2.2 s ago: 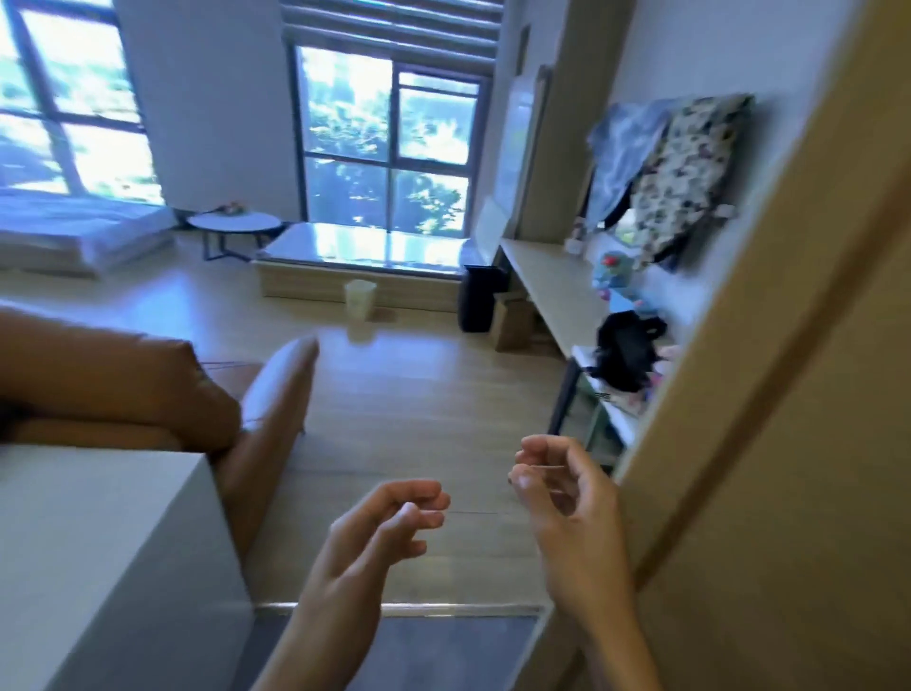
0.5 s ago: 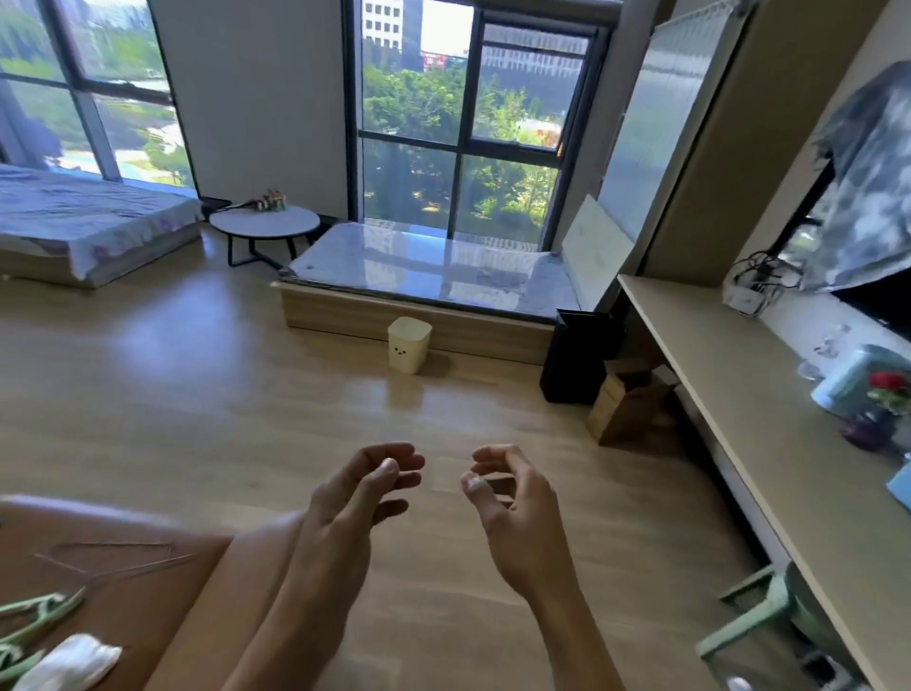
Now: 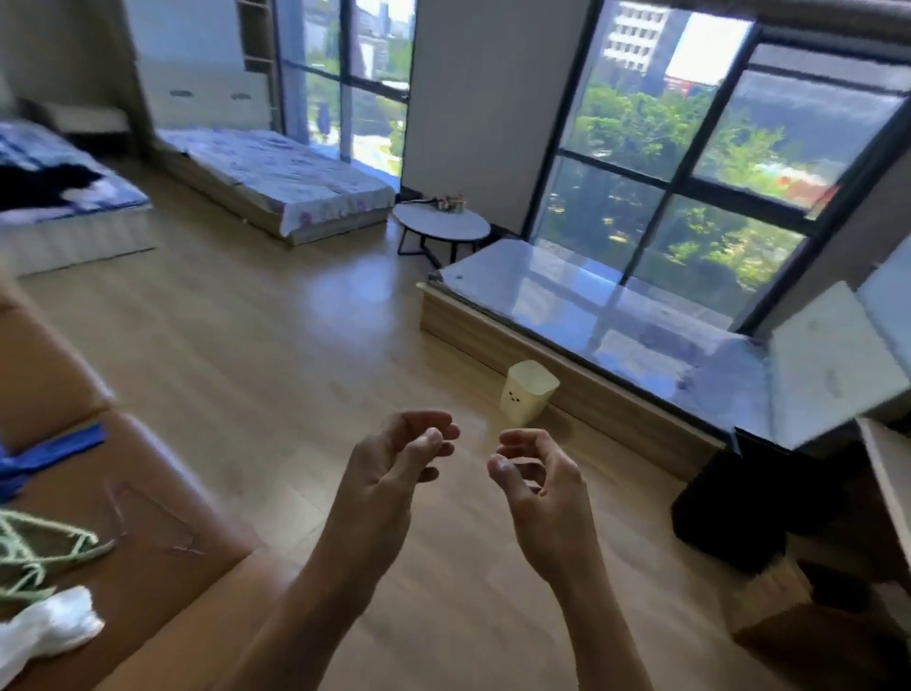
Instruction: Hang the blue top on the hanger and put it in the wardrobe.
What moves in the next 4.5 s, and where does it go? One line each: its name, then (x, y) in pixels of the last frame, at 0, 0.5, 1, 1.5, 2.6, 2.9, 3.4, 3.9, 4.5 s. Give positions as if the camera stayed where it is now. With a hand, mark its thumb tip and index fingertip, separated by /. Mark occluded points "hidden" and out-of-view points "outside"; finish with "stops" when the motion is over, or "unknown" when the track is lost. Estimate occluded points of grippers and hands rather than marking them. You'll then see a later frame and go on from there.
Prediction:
blue long-sleeved top: (36, 459) (36, 459) (36, 459) (36, 459) (36, 459) (36, 459) outside outside outside
left hand: (431, 432)/(452, 419) (346, 313)/(357, 306) (264, 246)/(268, 247) (132, 209)/(129, 216) outside outside outside outside outside
right hand: (489, 451)/(496, 437) (383, 330)/(382, 319) (304, 260)/(300, 252) (159, 232)/(153, 229) outside outside outside outside outside

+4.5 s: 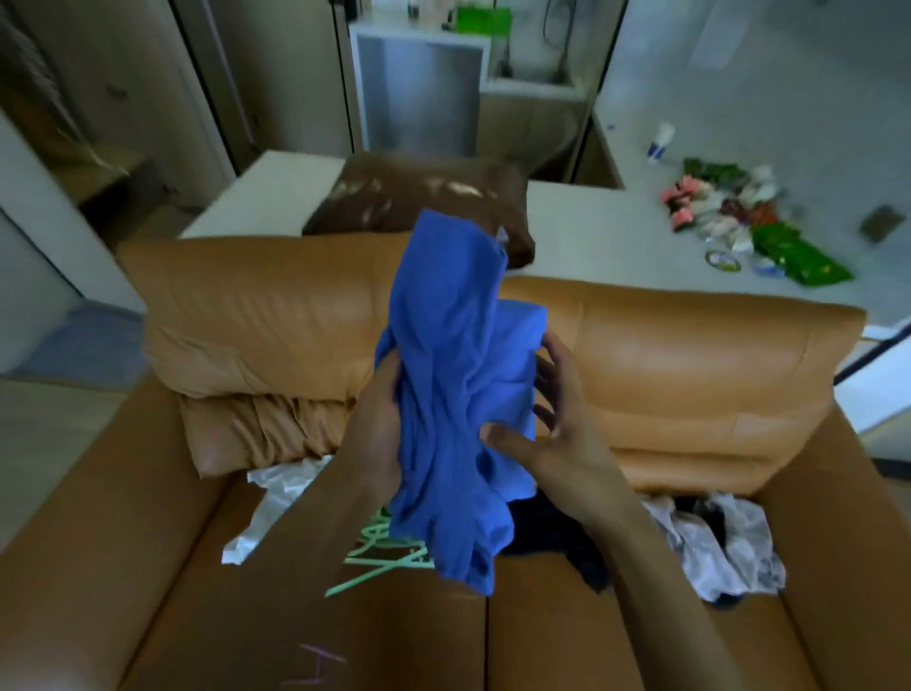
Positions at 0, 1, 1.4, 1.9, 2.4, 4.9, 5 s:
blue long-sleeved top: (458, 399) (363, 319) (276, 323) (195, 370) (144, 347) (206, 474) (210, 493)
left hand: (408, 343)/(444, 351) (275, 71)/(302, 102) outside outside/(156, 5) outside (70, 416)/(69, 436) unknown
right hand: (484, 425)/(533, 331) (464, 134)/(461, 127) (407, 269)/(421, 228) (167, 303)/(186, 284) (234, 183)/(208, 189) (372, 397)/(346, 402) (349, 423)/(329, 424)

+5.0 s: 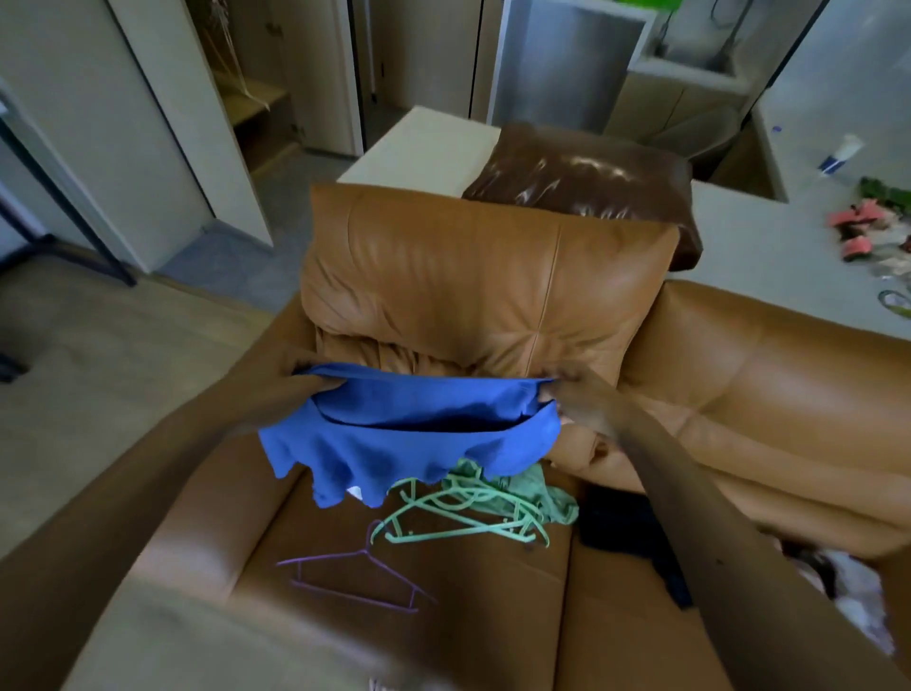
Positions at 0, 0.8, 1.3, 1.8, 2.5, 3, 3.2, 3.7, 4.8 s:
blue long-sleeved top: (413, 435) (348, 531) (366, 505) (396, 464) (493, 414) (531, 413) (523, 426) (500, 386) (570, 330)
green plastic hanger: (455, 513) (455, 513) (458, 499) (538, 450) (742, 370) (730, 328) (732, 308) (775, 170) (557, 73)
right hand: (549, 401)/(539, 399) (476, 508)/(480, 494) (464, 496)/(470, 489) (538, 436)/(546, 449) (739, 355)/(755, 371) (690, 274)/(700, 311) (694, 232)/(698, 270) (581, 332)/(629, 348) (868, 177)/(823, 194)

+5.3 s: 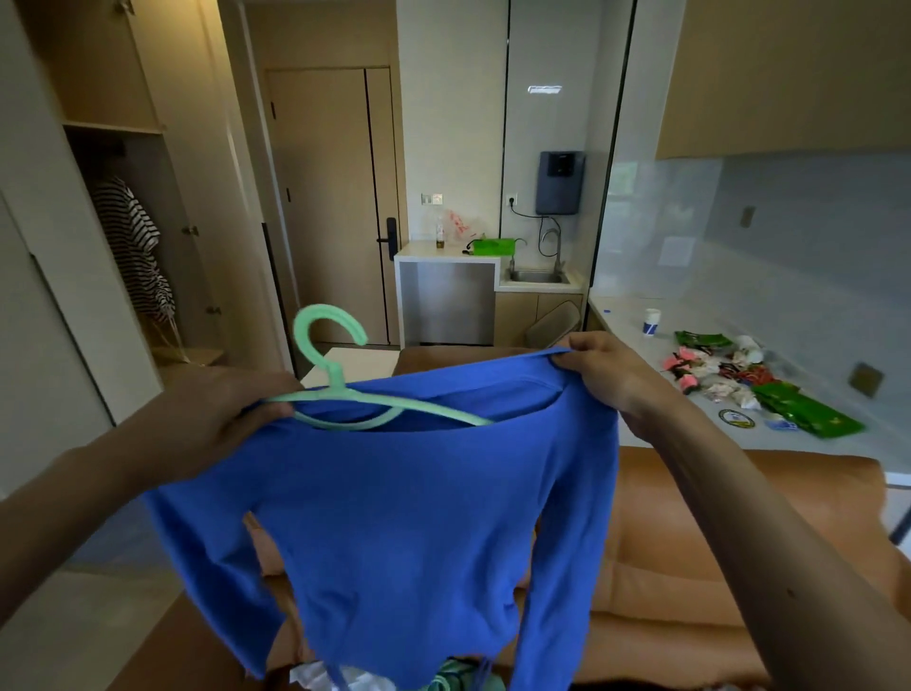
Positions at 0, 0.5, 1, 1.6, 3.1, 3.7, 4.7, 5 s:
blue long-sleeved top: (406, 520) (418, 517) (417, 531) (431, 542) outside outside outside outside
green plastic hanger: (346, 410) (367, 364) (416, 362) (422, 375) outside outside outside outside
left hand: (292, 400)/(313, 386) (311, 353)/(320, 363) (260, 360)/(266, 386) (296, 351)/(296, 374) outside unknown
right hand: (554, 357)/(554, 374) (486, 368)/(479, 299) (526, 350)/(535, 366) (517, 361)/(536, 387) outside outside outside outside

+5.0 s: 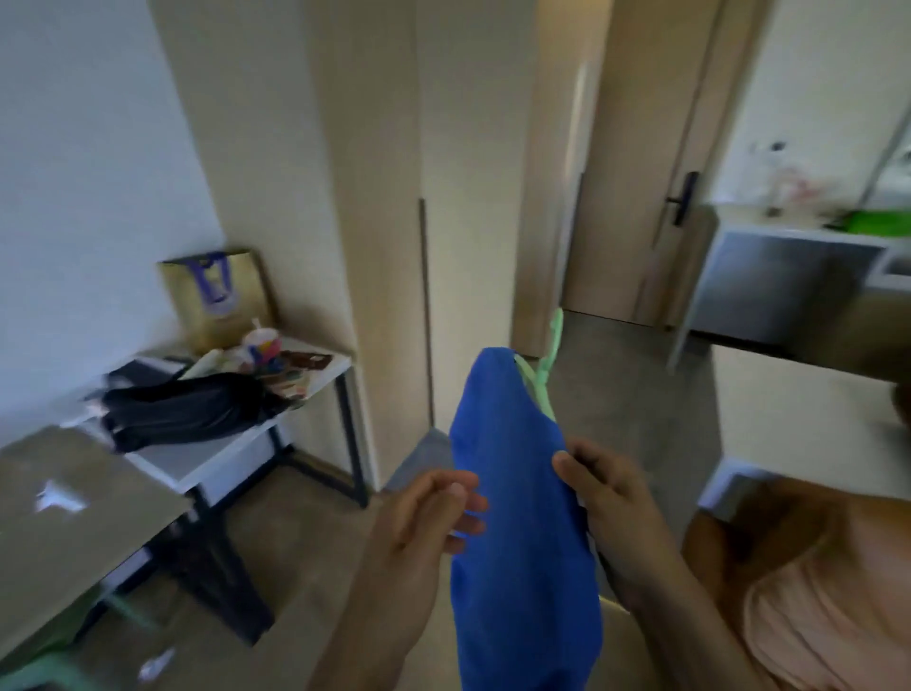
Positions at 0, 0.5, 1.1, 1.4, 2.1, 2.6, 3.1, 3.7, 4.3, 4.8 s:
blue long-sleeved top: (520, 527) (587, 386) (621, 292) (603, 257) (525, 186) (469, 145) (444, 135) (439, 145) (442, 164) (442, 164)
green plastic hanger: (538, 385) (596, 275) (614, 212) (598, 187) (518, 141) (462, 100) (435, 87) (433, 94) (465, 91) hidden
left hand: (458, 490)/(477, 490) (568, 298)/(576, 312) (599, 223)/(606, 231) (586, 200)/(591, 203) (519, 159)/(521, 160) (470, 119)/(472, 122) (451, 103)/(452, 106) (453, 114)/(454, 116) (468, 124)/(468, 125) (539, 141)/(525, 143)
right hand: (555, 455)/(530, 455) (604, 309)/(590, 312) (624, 225)/(616, 230) (608, 199)/(602, 206) (530, 149)/(528, 154) (470, 104)/(469, 107) (439, 90)/(435, 95) (433, 101)/(434, 107) (460, 102)/(454, 94) (514, 139)/(501, 137)

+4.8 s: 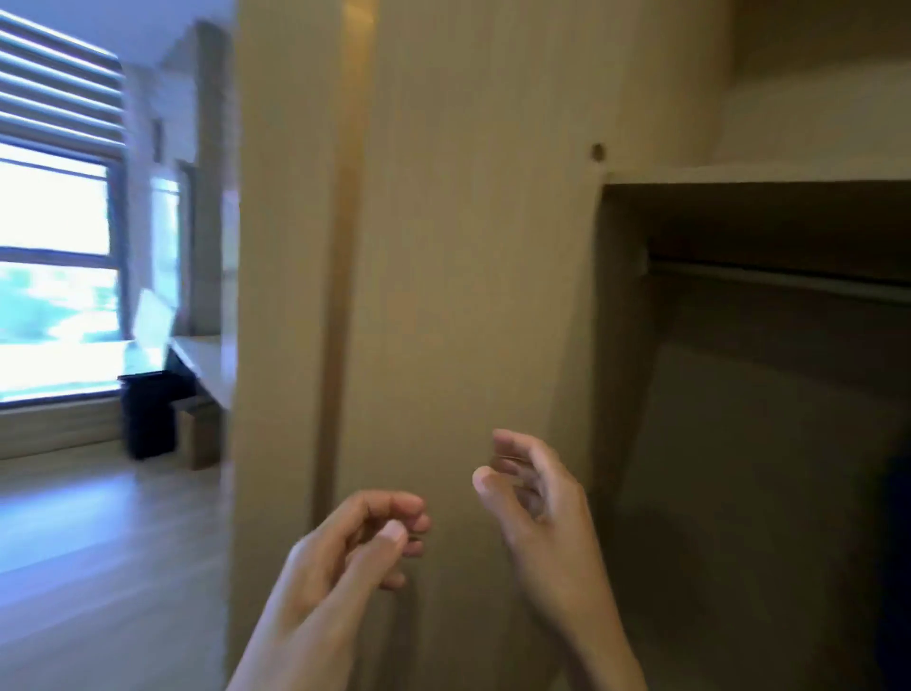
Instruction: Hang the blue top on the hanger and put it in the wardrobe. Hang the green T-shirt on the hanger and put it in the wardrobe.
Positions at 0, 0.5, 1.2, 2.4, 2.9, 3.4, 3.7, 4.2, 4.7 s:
left hand: (401, 557)/(428, 511) outside outside outside outside outside outside outside outside
right hand: (476, 476)/(484, 440) outside outside outside outside outside outside outside outside

